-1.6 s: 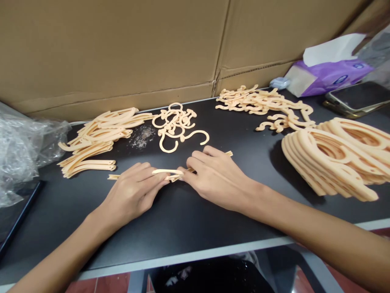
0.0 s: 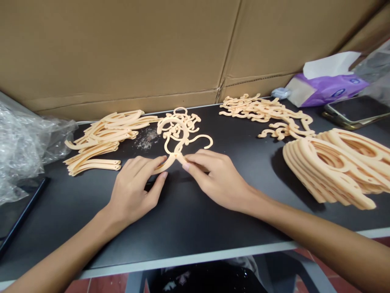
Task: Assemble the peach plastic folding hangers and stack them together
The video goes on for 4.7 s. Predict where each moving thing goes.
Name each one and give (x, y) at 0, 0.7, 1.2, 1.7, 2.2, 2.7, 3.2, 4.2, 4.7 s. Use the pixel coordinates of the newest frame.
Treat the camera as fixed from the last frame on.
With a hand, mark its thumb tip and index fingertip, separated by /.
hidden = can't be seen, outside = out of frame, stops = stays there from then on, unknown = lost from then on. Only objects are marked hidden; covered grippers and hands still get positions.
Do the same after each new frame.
peach folding hanger body with hook: (176, 155) (179, 154) (175, 151) (176, 151) (184, 149) stops
left hand: (162, 173)/(166, 161) (169, 176)/(168, 173) (165, 173)/(163, 171) (164, 173)/(166, 167) (162, 172)/(170, 165) (194, 232)/(191, 182) (194, 231)/(194, 184) stops
right hand: (185, 164)/(183, 171) (189, 168)/(190, 171) (191, 162)/(204, 167) (191, 163)/(203, 169) (201, 156)/(208, 158) (204, 208)/(203, 180) (207, 223)/(203, 182) stops

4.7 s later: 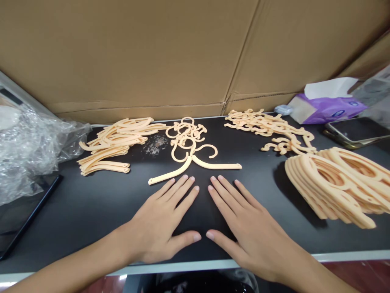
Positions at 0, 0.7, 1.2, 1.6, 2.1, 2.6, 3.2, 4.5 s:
peach folding hanger body with hook: (191, 157) (191, 157) (192, 161) (183, 170) (176, 170) (173, 170) (162, 170) (159, 176)
peach curved hanger extension piece: (272, 146) (272, 146) (272, 146) (272, 146) (272, 149) (249, 152) (218, 155) (223, 175)
left hand: (196, 238)/(200, 191) (197, 232)/(199, 190) (202, 183)/(209, 165) (201, 183)/(201, 178) (200, 184)/(203, 173) (202, 185)/(201, 178) (197, 181)/(195, 182) (197, 182)/(194, 185)
right hand: (210, 231)/(207, 190) (210, 230)/(206, 189) (212, 226)/(211, 193) (263, 177)/(254, 172) (263, 149)/(267, 151) (245, 153)/(243, 153) (213, 155)/(208, 155) (217, 175)/(218, 185)

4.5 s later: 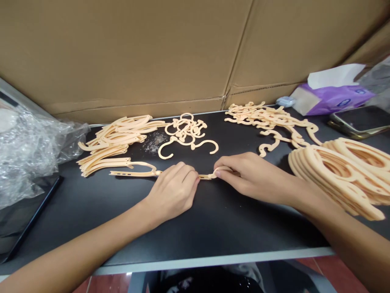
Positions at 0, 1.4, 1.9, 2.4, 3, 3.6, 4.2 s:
peach folding hanger body with hook: (160, 173) (159, 175) (157, 174) (162, 171) (170, 166) (171, 167) (173, 172)
peach curved hanger extension piece: (224, 170) (220, 173) (219, 174) (226, 165) (236, 157) (230, 152) (232, 156)
peach curved hanger extension piece: (272, 145) (272, 145) (272, 145) (272, 145) (260, 144) (252, 144) (252, 132)
left hand: (198, 178)/(195, 181) (199, 179)/(196, 183) (198, 178)/(193, 185) (197, 179)/(201, 176) (197, 180)/(205, 173) (196, 181)/(205, 175) (198, 183)/(209, 180)
right hand: (219, 171)/(220, 181) (217, 173)/(217, 180) (216, 174)/(219, 180) (222, 164)/(220, 168) (261, 143)/(259, 144) (263, 146)/(245, 141) (249, 135)/(244, 133)

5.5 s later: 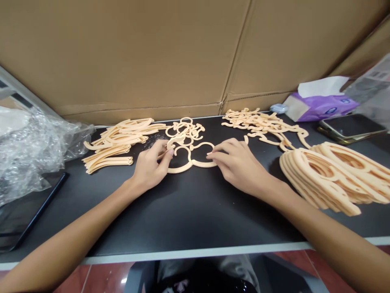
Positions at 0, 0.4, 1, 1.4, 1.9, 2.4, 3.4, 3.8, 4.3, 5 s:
peach folding hanger body with hook: (191, 162) (194, 166) (202, 161) (203, 161) (203, 159) (204, 156) (204, 155) (204, 156) (204, 156) (200, 160)
peach curved hanger extension piece: (245, 142) (236, 143) (258, 145) (263, 153) (249, 146) (255, 147) (259, 147) (258, 146) (259, 147) (252, 148)
peach curved hanger extension piece: (167, 146) (169, 153) (169, 150) (166, 147) (169, 149) (168, 154) (169, 157) (169, 157) (169, 157) (171, 159)
left hand: (172, 152)/(172, 148) (177, 157)/(176, 154) (174, 154)/(174, 149) (172, 148)/(173, 151) (173, 152)/(170, 151) (174, 158)/(171, 158) (175, 159)/(171, 161) (176, 160)/(172, 161) (175, 160)/(172, 161) (174, 156)/(178, 155)
right hand: (215, 160)/(207, 160) (191, 172)/(196, 164) (196, 166)/(201, 164) (197, 161)/(198, 165) (198, 160)/(198, 162) (199, 157)/(197, 160) (200, 156)/(201, 162) (200, 157)/(203, 164) (201, 157)/(205, 163) (197, 163)/(203, 160)

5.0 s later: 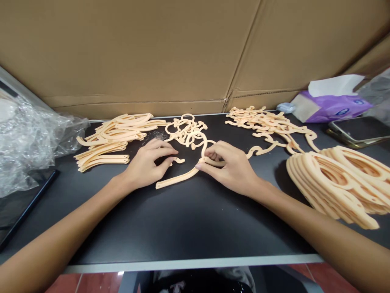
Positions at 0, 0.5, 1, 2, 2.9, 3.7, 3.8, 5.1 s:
peach folding hanger body with hook: (202, 161) (188, 161) (167, 138) (137, 175) (140, 172) (146, 173) (147, 174) (143, 170)
peach curved hanger extension piece: (261, 151) (258, 155) (221, 142) (202, 168) (202, 174) (209, 177) (209, 178) (202, 176)
left hand: (174, 156)/(178, 155) (184, 174)/(173, 179) (167, 152)/(161, 155) (190, 174)/(188, 176) (189, 176)/(187, 183) (192, 183)/(189, 191) (194, 184)/(191, 193) (193, 181)/(188, 185)
right hand: (198, 164)/(205, 162) (211, 159)/(206, 161) (227, 142)/(218, 136) (205, 169)/(195, 165) (202, 172)/(198, 176) (207, 178)/(202, 185) (207, 179)/(202, 186) (206, 176)/(202, 179)

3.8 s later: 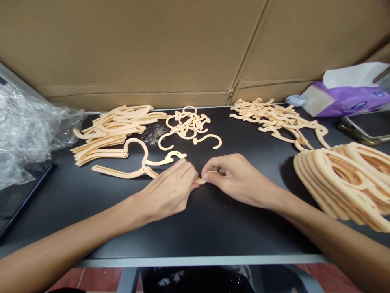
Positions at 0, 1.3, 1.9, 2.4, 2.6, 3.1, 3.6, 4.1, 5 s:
peach folding hanger body with hook: (146, 169) (142, 165) (143, 168) (146, 170) (148, 170) (145, 181) (143, 184) (141, 180) (147, 173)
peach curved hanger extension piece: (211, 174) (204, 173) (206, 173) (213, 176) (214, 177) (220, 179) (218, 166) (216, 160) (217, 165)
left hand: (195, 180)/(192, 189) (194, 178)/(189, 181) (194, 177)/(190, 182) (196, 183)/(192, 189) (198, 184)/(193, 190) (202, 190)/(197, 197) (197, 187)/(191, 195) (199, 180)/(197, 177) (198, 176)/(192, 168)
right hand: (209, 175)/(204, 182) (208, 172)/(204, 175) (208, 174)/(205, 178) (212, 177)/(214, 190) (212, 179)/(211, 191) (211, 176)/(219, 189) (208, 173)/(202, 164) (211, 160)/(210, 172) (204, 169)/(210, 178)

